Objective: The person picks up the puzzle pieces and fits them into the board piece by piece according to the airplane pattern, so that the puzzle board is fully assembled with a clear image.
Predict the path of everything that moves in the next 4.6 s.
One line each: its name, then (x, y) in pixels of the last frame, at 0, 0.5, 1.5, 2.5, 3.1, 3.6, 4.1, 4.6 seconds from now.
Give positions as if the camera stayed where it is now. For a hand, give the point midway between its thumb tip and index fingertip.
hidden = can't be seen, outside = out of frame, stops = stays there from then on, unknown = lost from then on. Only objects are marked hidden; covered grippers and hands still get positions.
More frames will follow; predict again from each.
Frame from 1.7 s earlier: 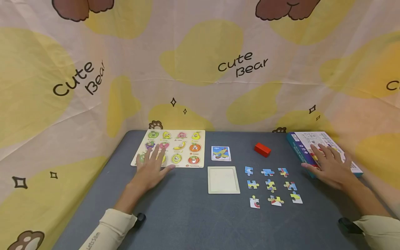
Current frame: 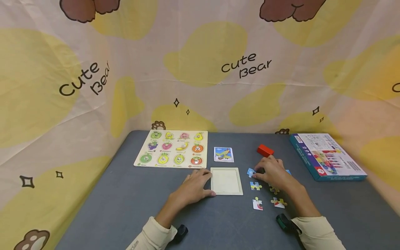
blue sky corner puzzle piece: (251, 173) (252, 172) (219, 174) (216, 173) stops
right hand: (251, 176) (252, 175) (220, 175) (217, 172) (221, 172) (245, 174) (263, 174) (270, 176)

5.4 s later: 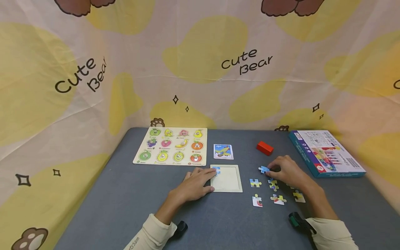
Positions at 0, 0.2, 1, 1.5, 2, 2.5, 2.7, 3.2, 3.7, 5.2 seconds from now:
blue sky edge puzzle piece: (264, 169) (258, 169) (236, 171) (224, 170) stops
right hand: (265, 173) (259, 173) (236, 174) (226, 173) (222, 173) (222, 173) (223, 173) (224, 172) (224, 172) (281, 172)

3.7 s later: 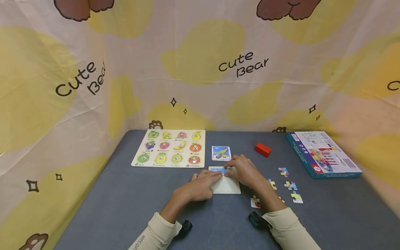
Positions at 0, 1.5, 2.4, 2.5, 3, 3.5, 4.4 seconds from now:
blue corner puzzle piece with red tail: (284, 172) (284, 172) (284, 172) (284, 173) (283, 172) (281, 171) (248, 170)
right hand: (223, 173) (279, 172) (284, 174) (284, 175) (283, 175) (280, 174) (248, 173)

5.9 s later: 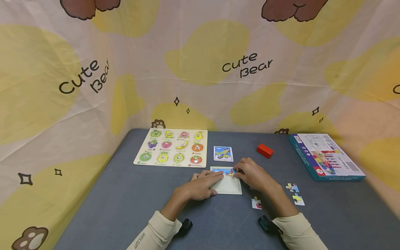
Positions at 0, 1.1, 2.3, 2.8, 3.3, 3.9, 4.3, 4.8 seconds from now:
blue and yellow edge puzzle piece: (254, 185) (254, 185) (254, 185) (253, 186) (254, 186) (247, 184) (234, 181) (222, 180)
right hand: (232, 174) (230, 175) (244, 182) (252, 189) (253, 190) (247, 187) (235, 185) (223, 184)

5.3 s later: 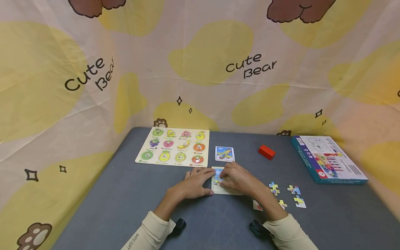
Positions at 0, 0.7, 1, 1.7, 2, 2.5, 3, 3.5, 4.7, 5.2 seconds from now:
right hand: (219, 182) (217, 181) (217, 181) (218, 180) (218, 179) (219, 179) (237, 181) (261, 185) (274, 192) (271, 190)

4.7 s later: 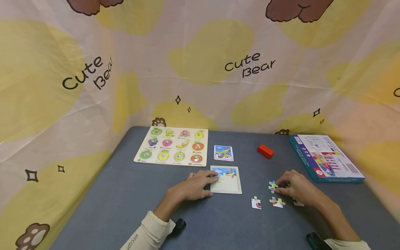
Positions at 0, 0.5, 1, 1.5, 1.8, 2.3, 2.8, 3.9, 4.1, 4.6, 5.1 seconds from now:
yellow and blue center puzzle piece: (273, 186) (270, 185) (256, 181) (239, 180) (232, 180) (226, 179) stops
right hand: (273, 191) (270, 189) (255, 185) (240, 184) (233, 183) (227, 182) (226, 181) (223, 182) (223, 182) (224, 180) (226, 180)

